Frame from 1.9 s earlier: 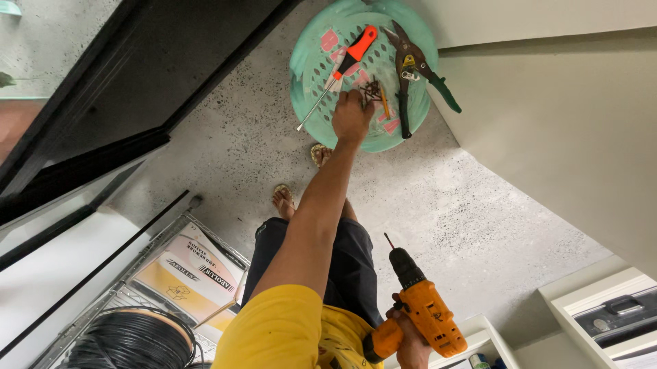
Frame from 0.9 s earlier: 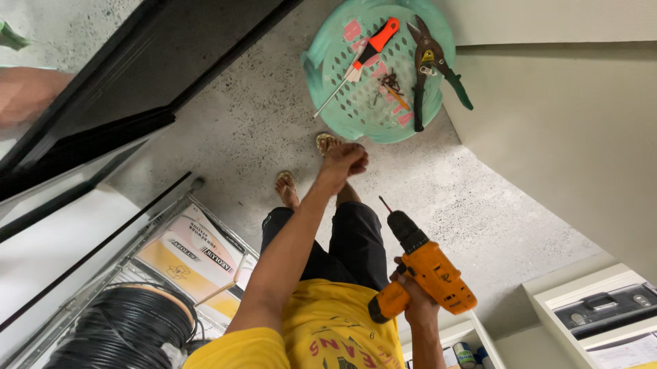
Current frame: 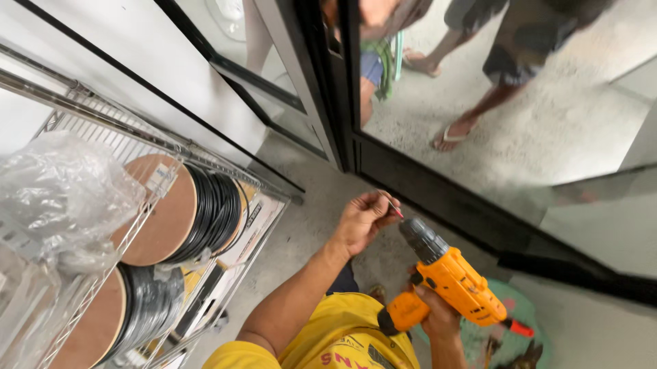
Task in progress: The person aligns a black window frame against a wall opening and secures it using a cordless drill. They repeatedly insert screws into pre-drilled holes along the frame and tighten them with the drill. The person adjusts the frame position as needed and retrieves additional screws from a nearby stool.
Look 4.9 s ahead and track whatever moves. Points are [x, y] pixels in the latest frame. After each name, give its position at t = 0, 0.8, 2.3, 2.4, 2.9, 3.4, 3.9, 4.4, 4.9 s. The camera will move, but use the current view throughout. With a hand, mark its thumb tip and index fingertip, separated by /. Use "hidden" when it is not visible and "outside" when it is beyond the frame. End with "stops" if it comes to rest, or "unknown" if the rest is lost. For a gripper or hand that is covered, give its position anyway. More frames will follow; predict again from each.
orange cordless drill: [455, 281] [441, 156] hidden hidden hidden hidden hidden hidden hidden
red-banded screwdriver bit: [396, 210] [367, 93] hidden hidden hidden hidden hidden hidden hidden
small black screw: [387, 199] [355, 77] hidden hidden hidden hidden hidden hidden hidden
left hand: [383, 199]/[389, 200] [342, 75]/[352, 74] [333, 82]/[289, 76] [333, 83]/[285, 74] [336, 85]/[271, 62] [339, 88]/[275, 64] stops
right hand: [421, 292]/[426, 267] [404, 173]/[409, 149] unknown

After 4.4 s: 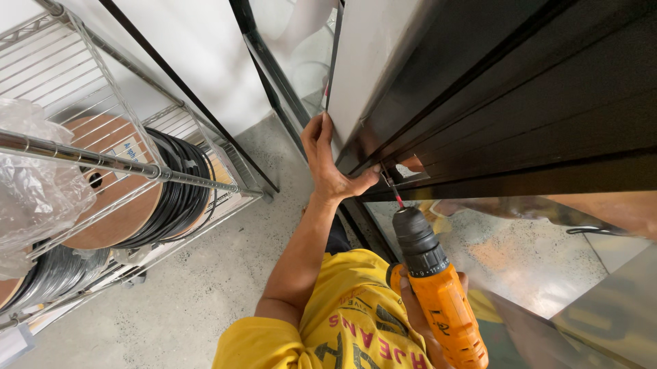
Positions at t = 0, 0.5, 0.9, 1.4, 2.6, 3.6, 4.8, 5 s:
left hand: [378, 169]/[327, 116] [376, 168]/[328, 117] [377, 168]/[328, 117] [377, 168]/[329, 118] [379, 165]/[329, 113] [382, 163]/[329, 111] [382, 157]/[329, 107] [380, 150]/[331, 101]

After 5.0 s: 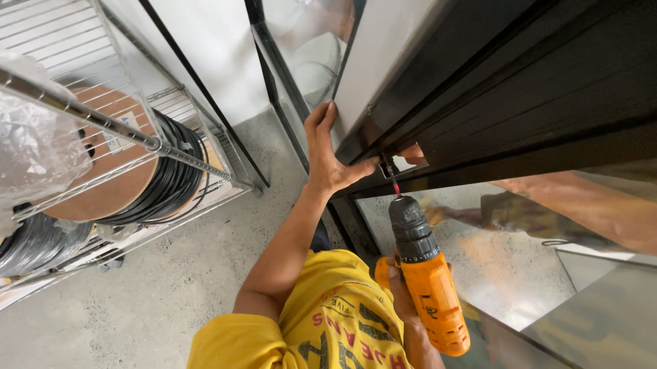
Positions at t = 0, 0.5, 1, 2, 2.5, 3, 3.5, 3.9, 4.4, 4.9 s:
orange cordless drill: hidden [436, 268] [448, 301] [344, 343] outside outside outside outside outside outside
red-banded screwdriver bit: hidden [401, 177] [407, 211] [329, 261] [337, 346] outside outside outside stops
silver twist drill bit: hidden hidden hidden hidden hidden hidden hidden hidden outside [348, 301]
small black screw: hidden [395, 163] [401, 199] hidden hidden hidden hidden hidden hidden hidden
left hand: [375, 159]/[331, 105] [376, 166]/[389, 169] [381, 161]/[395, 161] [326, 250]/[348, 271] [334, 352]/[328, 360] outside outside outside outside [345, 326]/[353, 342]

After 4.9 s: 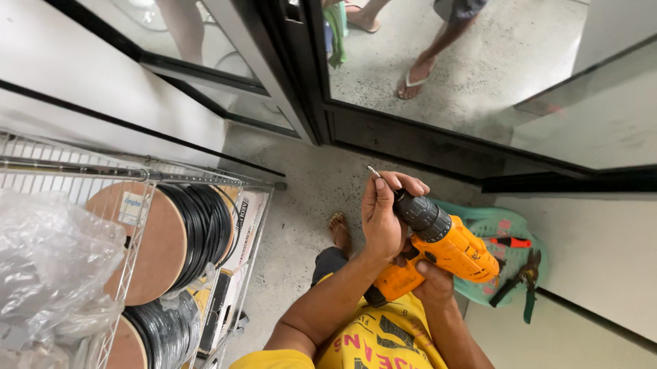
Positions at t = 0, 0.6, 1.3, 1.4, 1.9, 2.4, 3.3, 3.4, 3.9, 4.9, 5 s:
orange cordless drill: [452, 244] [436, 190] [425, 126] [421, 123] [403, 111] [388, 96] [390, 99] [388, 98] [388, 101] [378, 99] [378, 101]
silver twist drill bit: [375, 172] [339, 142] [312, 111] [307, 105] [302, 68] [289, 57] stops
left hand: [379, 182]/[397, 187] [345, 147]/[364, 147] [324, 108]/[338, 103] [326, 96]/[333, 96] [309, 69]/[301, 57] [275, 54]/[214, 43] [275, 55]/[214, 39] [274, 55]/[215, 40] [273, 55]/[216, 40] [278, 53]/[220, 40] [277, 52]/[221, 40]
right hand: [422, 266]/[418, 235] [411, 221]/[400, 196] [406, 168]/[387, 145] [396, 166]/[383, 141] [377, 136]/[373, 109] [362, 126]/[358, 102] [360, 123]/[359, 108] [359, 122]/[359, 106] [359, 126]/[357, 111] [348, 119]/[347, 107] [350, 122]/[348, 107]

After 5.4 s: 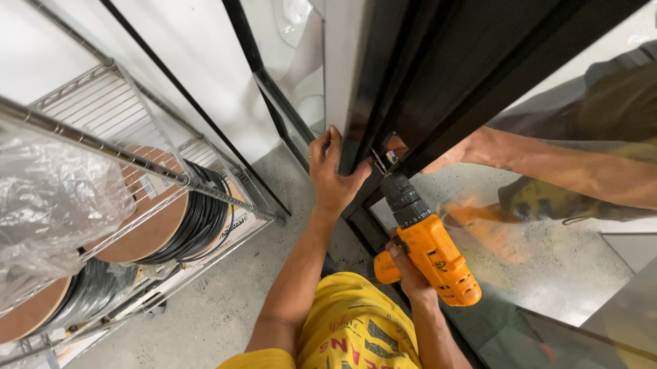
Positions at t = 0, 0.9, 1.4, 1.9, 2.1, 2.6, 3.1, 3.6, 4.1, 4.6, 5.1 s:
orange cordless drill: [429, 244] [436, 244] [423, 231] [427, 253] [448, 316] outside outside outside outside outside outside
silver twist drill bit: [379, 163] [384, 162] [375, 154] [378, 167] [410, 218] [410, 306] [404, 337] outside hidden hidden hidden
left hand: [367, 161]/[336, 128] [372, 161]/[339, 129] [365, 156]/[333, 124] [366, 149]/[338, 118] [374, 153]/[342, 120] [385, 150]/[342, 114] [374, 179]/[347, 150] outside outside outside outside
right hand: [393, 250]/[400, 232] [397, 249]/[405, 231] [385, 238]/[392, 225] [391, 257]/[401, 241] [406, 312]/[422, 291] outside outside outside outside outside outside

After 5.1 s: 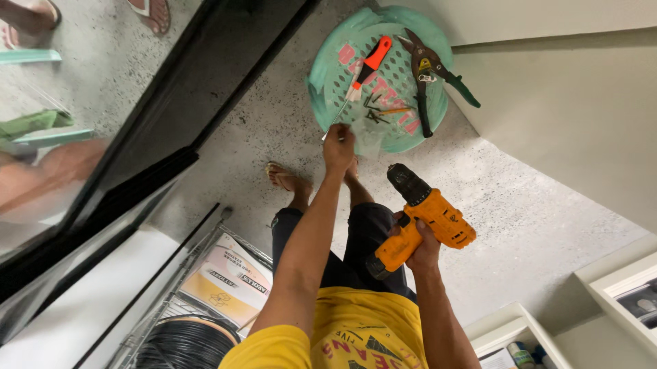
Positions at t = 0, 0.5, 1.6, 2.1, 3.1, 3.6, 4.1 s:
orange cordless drill: [435, 212] [429, 217] [428, 211] [432, 213] [467, 206] [475, 233] [476, 224]
red-banded screwdriver bit: [354, 125] [349, 147] [361, 151] [375, 153] [413, 162] [440, 181] [433, 171]
left hand: [352, 120]/[350, 114] [348, 143]/[362, 147] [364, 153]/[379, 160] [381, 156]/[394, 163] [337, 163]/[327, 150] [365, 98]/[358, 94] [362, 95]/[356, 93]
right hand: [421, 221]/[411, 206] [416, 226]/[406, 212] [420, 223]/[404, 209] [419, 226]/[406, 209] [456, 219]/[445, 202] [464, 235]/[455, 219] [460, 232]/[452, 214]

